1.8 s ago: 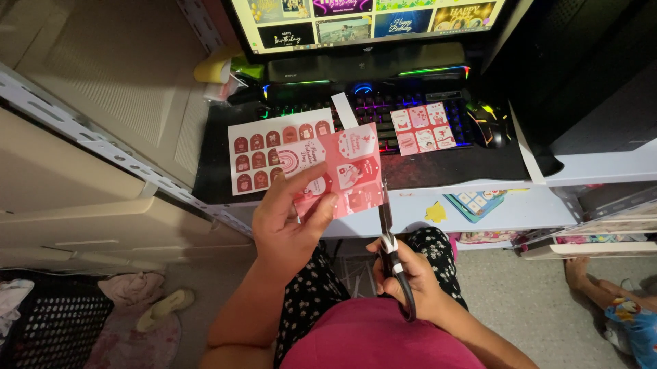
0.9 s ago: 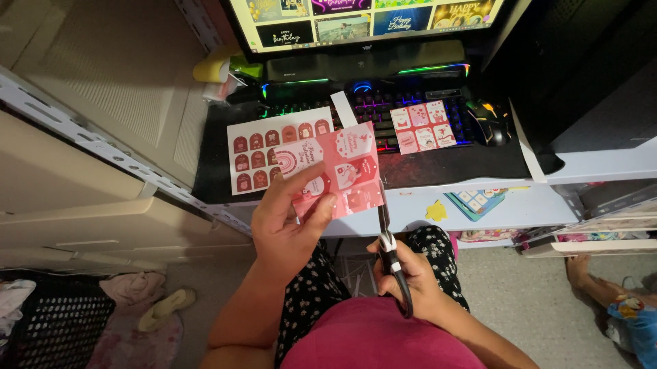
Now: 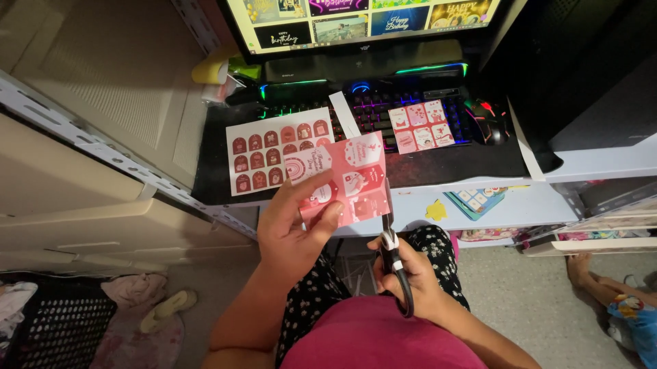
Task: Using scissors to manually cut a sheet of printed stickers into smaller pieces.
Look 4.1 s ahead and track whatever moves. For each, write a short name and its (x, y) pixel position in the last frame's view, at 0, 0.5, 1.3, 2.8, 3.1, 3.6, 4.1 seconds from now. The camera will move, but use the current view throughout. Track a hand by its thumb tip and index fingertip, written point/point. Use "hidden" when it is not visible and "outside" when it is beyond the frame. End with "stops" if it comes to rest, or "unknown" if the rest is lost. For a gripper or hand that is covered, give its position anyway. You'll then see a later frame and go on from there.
black and white scissors: (391, 242) (390, 243) (393, 242) (400, 242) (401, 242) (401, 242) (409, 219)
pink sticker sheet with round designs: (340, 181) (340, 183) (347, 191) (354, 204) (355, 208) (356, 208) (354, 200)
left hand: (338, 206)/(326, 178) (337, 207)/(328, 177) (343, 215)/(335, 186) (350, 226)/(343, 197) (352, 230)/(344, 203) (351, 229)/(343, 202) (357, 220)/(345, 192)
right hand: (388, 283)/(371, 247) (381, 283)/(372, 249) (384, 280)/(373, 245) (393, 278)/(376, 225) (391, 276)/(375, 226) (394, 277)/(375, 225) (393, 257)/(391, 218)

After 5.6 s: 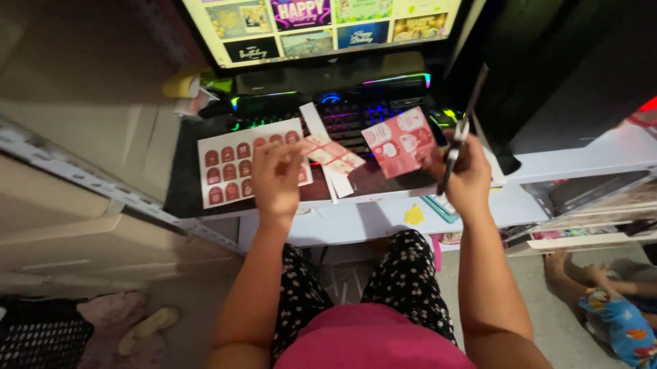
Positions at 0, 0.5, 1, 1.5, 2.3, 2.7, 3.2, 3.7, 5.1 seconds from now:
black and white scissors: (461, 130) (453, 122) (405, 172) (425, 185) (365, 237) (361, 253) stops
pink sticker sheet with six rectangular tags: (331, 154) (312, 197) (325, 208) (337, 187) (296, 170) (299, 168) (298, 174) stops
left hand: (300, 155)/(298, 148) (281, 175)/(282, 174) (270, 184)/(279, 187) (272, 233)/(243, 160) (318, 205)/(300, 204) (319, 197)/(305, 186) (322, 202)/(310, 193) (320, 200)/(311, 195) (321, 198)/(314, 201)
right hand: (423, 158)/(447, 133) (433, 140)/(460, 128) (370, 211)/(378, 182) (369, 210)/(395, 182) (353, 280)/(341, 236) (359, 295)/(341, 253) stops

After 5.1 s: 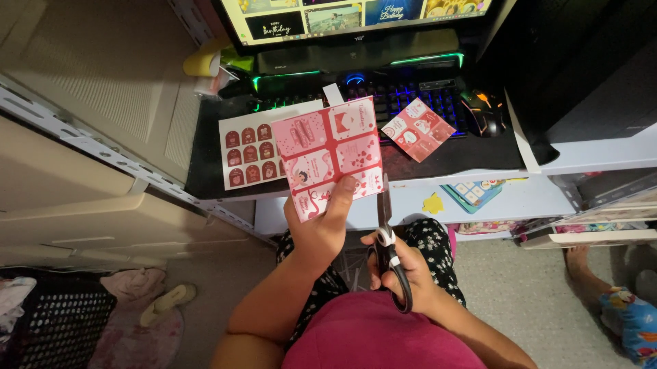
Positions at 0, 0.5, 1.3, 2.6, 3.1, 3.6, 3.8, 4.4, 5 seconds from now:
pink sticker sheet with six rectangular tags: (330, 157) (330, 156) (331, 156) (340, 161) (349, 170) (348, 169) (351, 170) (358, 181) (362, 184)
left hand: (351, 183)/(344, 186) (352, 183)/(344, 184) (355, 182)/(343, 190) (360, 186)/(350, 180) (367, 197)/(358, 189) (366, 196)/(356, 188) (367, 197)/(359, 187) (355, 212)/(352, 183) (357, 210)/(358, 182)

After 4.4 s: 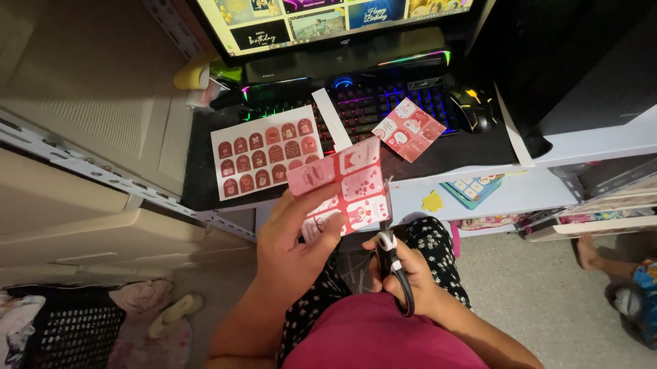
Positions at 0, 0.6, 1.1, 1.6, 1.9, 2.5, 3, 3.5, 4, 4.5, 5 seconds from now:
black and white scissors: (388, 242) (389, 240) (388, 239) (387, 239) (387, 239) (389, 238) (391, 238) (391, 239) (395, 251) stops
pink sticker sheet with six rectangular tags: (342, 189) (345, 191) (347, 191) (347, 190) (346, 190) (349, 192) (352, 198) (350, 198) (357, 208) stops
left hand: (340, 220)/(336, 191) (343, 217)/(342, 189) (345, 216)/(343, 190) (345, 218)/(342, 189) (345, 218)/(343, 190) (346, 220)/(344, 192) (351, 227)/(347, 196) (349, 225)/(346, 194) (355, 236)/(352, 204) stops
right hand: (390, 286)/(365, 246) (392, 282)/(365, 245) (389, 282)/(365, 244) (389, 281)/(365, 245) (387, 281)/(365, 245) (391, 281)/(366, 244) (390, 279)/(368, 241) (387, 279)/(367, 242) (392, 277)/(369, 233) (388, 277)/(369, 230) (391, 278)/(371, 228)

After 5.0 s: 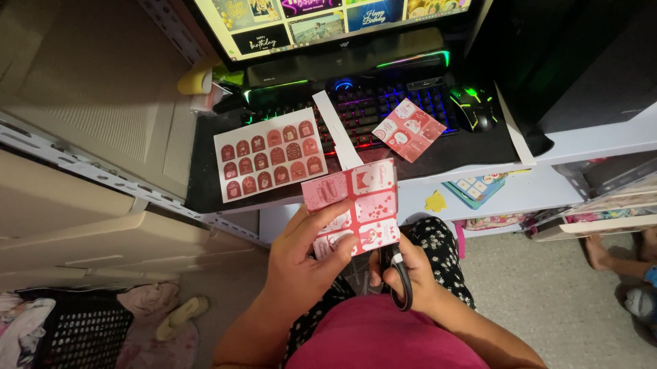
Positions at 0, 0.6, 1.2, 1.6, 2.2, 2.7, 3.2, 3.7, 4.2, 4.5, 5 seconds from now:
black and white scissors: (394, 252) (399, 253) (420, 205) (440, 172) (400, 197) (385, 236) stops
pink sticker sheet with six rectangular tags: (351, 209) (358, 215) (359, 211) (354, 199) (320, 162) (320, 154) (322, 155) stops
left hand: (353, 238)/(348, 206) (355, 245)/(352, 209) (358, 236)/(354, 195) (340, 198)/(337, 179) (352, 192)/(345, 193) (346, 186)/(341, 177) (349, 192)/(346, 215) (350, 192)/(348, 195) (351, 192)/(349, 211) (348, 189)/(341, 175) (350, 188)/(346, 186)
right hand: (390, 277)/(370, 227) (391, 272)/(370, 231) (399, 243)/(391, 217) (392, 210)/(412, 175) (377, 239)/(376, 199) (381, 278)/(365, 234) (379, 275)/(365, 233) (379, 274)/(364, 232) (382, 275)/(363, 235) (381, 276)/(364, 235) (386, 276)/(360, 238)

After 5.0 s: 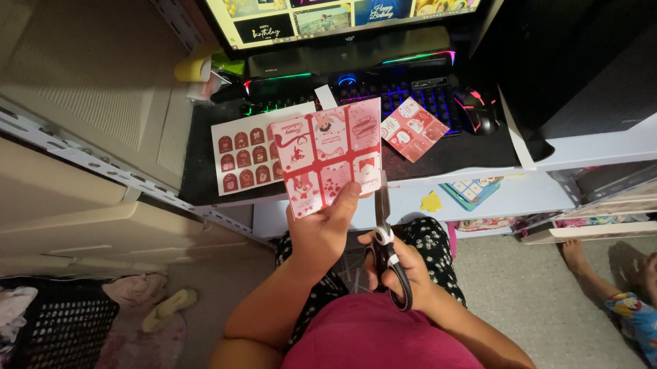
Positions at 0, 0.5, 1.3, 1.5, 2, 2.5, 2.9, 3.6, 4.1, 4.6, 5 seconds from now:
black and white scissors: (384, 237) (383, 233) (384, 229) (383, 230) (380, 229) (384, 224) (384, 221) (385, 221) (381, 226) (385, 231) (386, 230)
pink sticker sheet with six rectangular tags: (331, 157) (332, 154) (335, 151) (335, 152) (334, 152) (339, 153) (338, 153) (345, 161) (333, 170) (341, 184) (343, 191)
left hand: (356, 188)/(351, 187) (356, 184)/(336, 227) (360, 185)/(353, 202) (362, 185)/(353, 205) (360, 183)/(352, 177) (359, 184)/(354, 172) (360, 186)/(352, 181) (362, 191)/(360, 190) (336, 204)/(328, 169) (341, 218)/(338, 177) (345, 223)/(340, 182)
right hand: (388, 279)/(361, 239) (386, 273)/(360, 237) (388, 270)/(362, 235) (387, 271)/(362, 236) (383, 270)/(361, 237) (386, 265)/(362, 230) (385, 262)/(361, 228) (384, 262)/(361, 227) (382, 266)/(359, 233) stops

